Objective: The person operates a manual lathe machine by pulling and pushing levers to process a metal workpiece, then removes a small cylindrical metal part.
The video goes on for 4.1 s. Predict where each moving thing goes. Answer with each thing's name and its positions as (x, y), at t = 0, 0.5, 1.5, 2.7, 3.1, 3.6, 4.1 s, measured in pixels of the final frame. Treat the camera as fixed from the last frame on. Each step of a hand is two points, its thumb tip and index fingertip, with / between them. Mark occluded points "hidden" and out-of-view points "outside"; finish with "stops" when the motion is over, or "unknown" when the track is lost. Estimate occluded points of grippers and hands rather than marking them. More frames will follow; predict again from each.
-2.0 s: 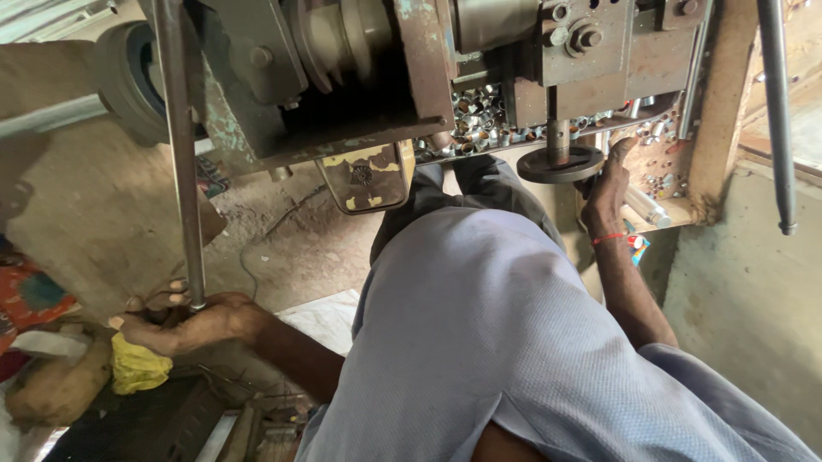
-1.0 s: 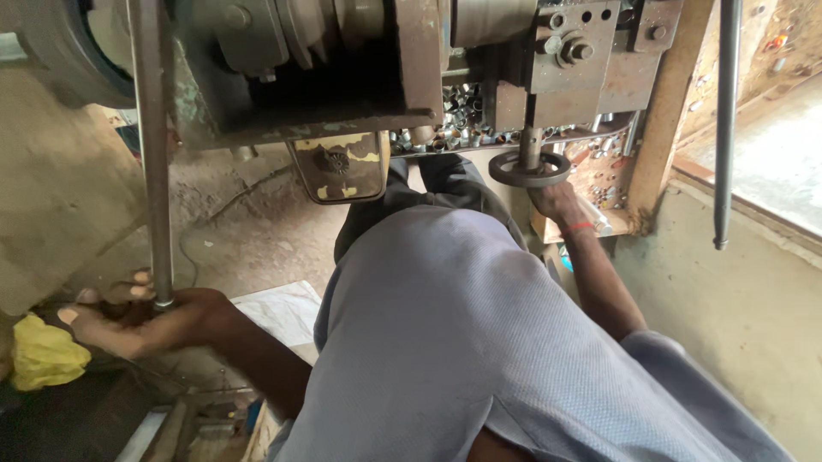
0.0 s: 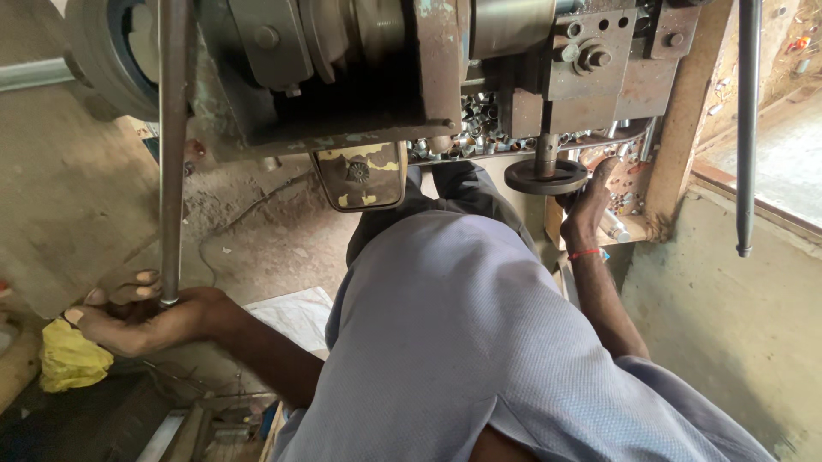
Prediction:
left hand: (137, 282)/(82, 315) (136, 282)/(80, 317) (139, 281)/(82, 319) (142, 284)/(83, 317) (143, 283)/(89, 320) (169, 287)/(108, 324) (142, 284)/(88, 318)
right hand: (618, 156)/(564, 165) (561, 172)/(542, 200) (508, 195)/(515, 207) (627, 152)/(575, 177) (520, 174)/(519, 177) (524, 173)/(512, 164) (544, 181)/(537, 169)

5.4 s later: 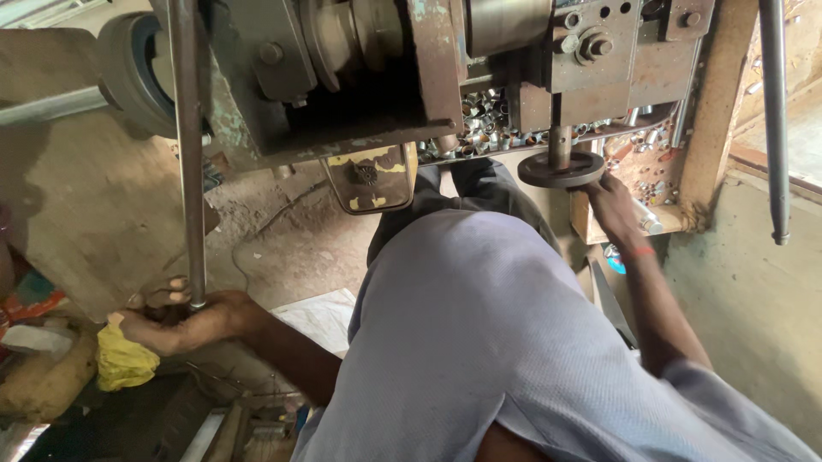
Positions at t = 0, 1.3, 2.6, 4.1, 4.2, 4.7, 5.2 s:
long steel lever with knob end: (190, 146) (190, 146) (209, 150) (192, 142) stops
left hand: (169, 288)/(121, 319) (118, 325)/(135, 295) (196, 288)/(154, 325) (173, 291)/(125, 316) (165, 291)/(118, 315) (184, 289)/(135, 321) (164, 288)/(115, 315)
right hand: (577, 179)/(568, 168) (635, 152)/(584, 156) (535, 161)/(516, 154) (608, 159)/(575, 184) (549, 172)/(549, 175) (538, 199)/(519, 188) (546, 190)/(530, 198)

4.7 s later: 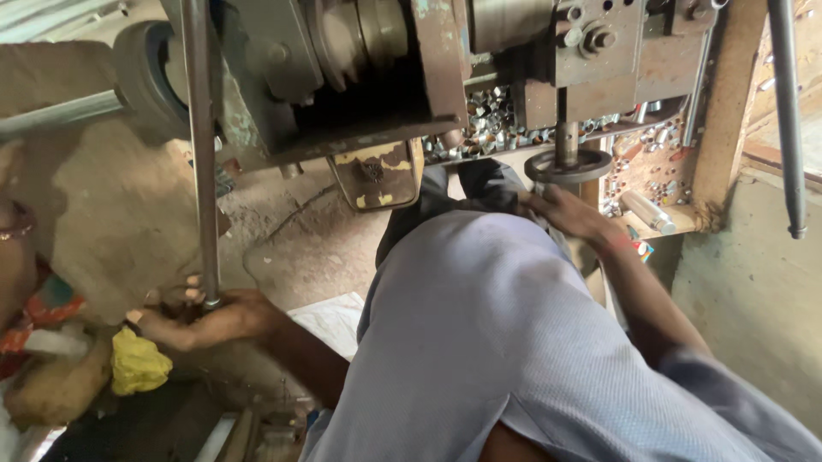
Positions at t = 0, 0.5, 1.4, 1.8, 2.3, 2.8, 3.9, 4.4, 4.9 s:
left hand: (194, 287)/(147, 319) (175, 286)/(128, 311) (176, 285)/(129, 310) (170, 295)/(123, 311) (182, 282)/(138, 314) (172, 280)/(126, 315) (176, 285)/(130, 313) (175, 298)/(130, 312) (146, 316)/(165, 297)
right hand: (545, 197)/(526, 187) (553, 189)/(537, 196) (642, 142)/(588, 162) (595, 160)/(568, 178) (559, 200)/(538, 207) (533, 183)/(533, 191) (648, 138)/(610, 177) (541, 169)/(539, 171) (569, 170)/(556, 168)

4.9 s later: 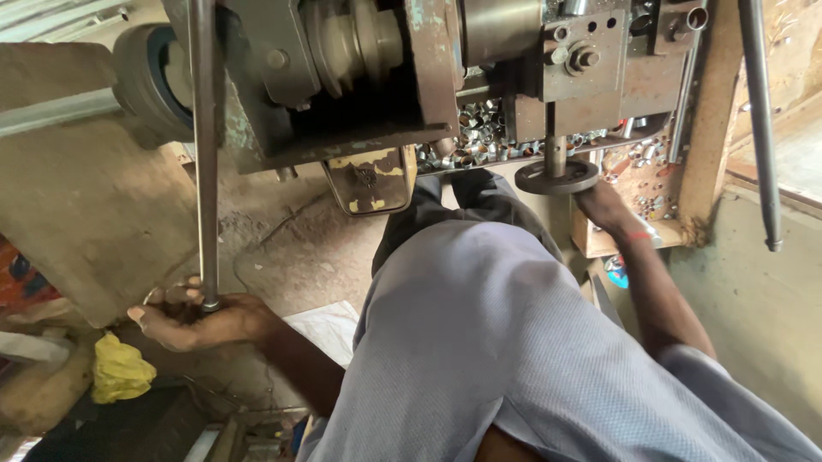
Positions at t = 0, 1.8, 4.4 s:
long steel lever with knob end: (205, 149) (295, 202) (297, 195)
left hand: (135, 315)/(155, 297) (312, 262)/(292, 238) (310, 263)/(293, 246)
right hand: (558, 181)/(546, 179) outside (658, 18)/outside

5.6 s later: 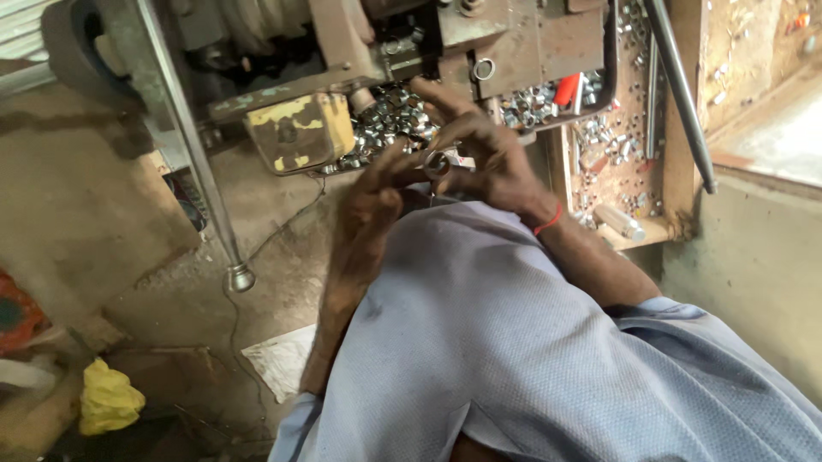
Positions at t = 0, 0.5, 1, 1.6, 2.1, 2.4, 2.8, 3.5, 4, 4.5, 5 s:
small shiny metal sleeve: (437, 164) (456, 179) (443, 166) (438, 172) (439, 176) (448, 174) (456, 166) (449, 159) (420, 158) (429, 137) (466, 133)
orange rubber hose piece: (566, 89) (566, 89) (566, 89) (566, 89) (566, 89) (566, 89) (566, 89) (566, 89) (565, 93) (615, 86) (526, 147)
left hand: (403, 197)/(401, 146) (446, 190)/(446, 169) (450, 187)/(447, 167) (439, 190)/(432, 177) (446, 195)/(437, 179) (455, 192)/(445, 169) (466, 187)/(461, 154) (457, 171)/(442, 144) (422, 179)/(406, 145) (429, 161)/(417, 118) (462, 152)/(464, 117)
right hand: (433, 187)/(433, 150) (459, 195)/(455, 166) (462, 183)/(462, 169) (463, 196)/(461, 192) (460, 197)/(463, 189) (470, 199)/(464, 184) (476, 187)/(473, 173) (565, 55)/(586, 39) (582, 0)/(588, 6) (619, 59)/(637, 58) (538, 161)/(535, 134)

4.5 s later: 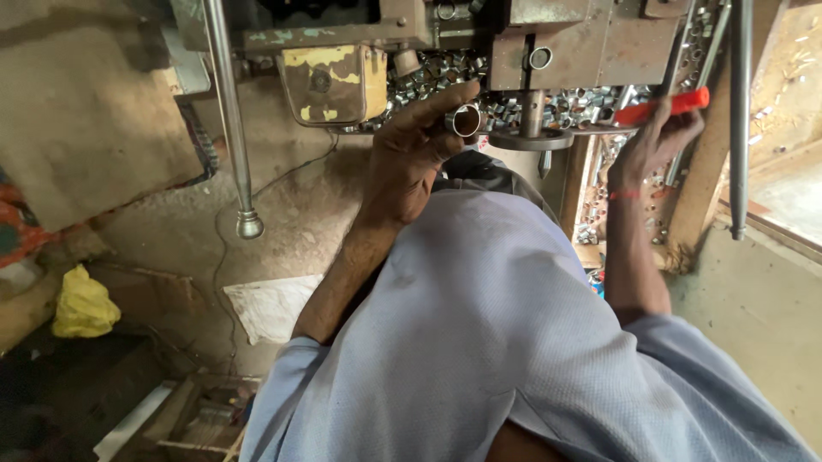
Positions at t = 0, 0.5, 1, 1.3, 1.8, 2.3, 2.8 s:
small shiny metal sleeve: (466, 121) (506, 125) (500, 149) (496, 152) (487, 159) (472, 193) (478, 196)
orange rubber hose piece: (661, 107) (562, 159) (546, 161) (538, 167) (533, 177) (510, 197) (514, 202)
left hand: (459, 145)/(459, 97) (498, 144)/(509, 107) (491, 163)/(505, 132) (489, 166)/(501, 144) (486, 169)/(499, 142) (475, 210)/(481, 177) (480, 213)/(485, 185)
right hand: (678, 79)/(695, 82) (574, 170)/(577, 141) (534, 181)/(553, 151) (519, 183)/(533, 157) (512, 188)/(531, 160) (491, 212)/(513, 184) (497, 214)/(508, 189)

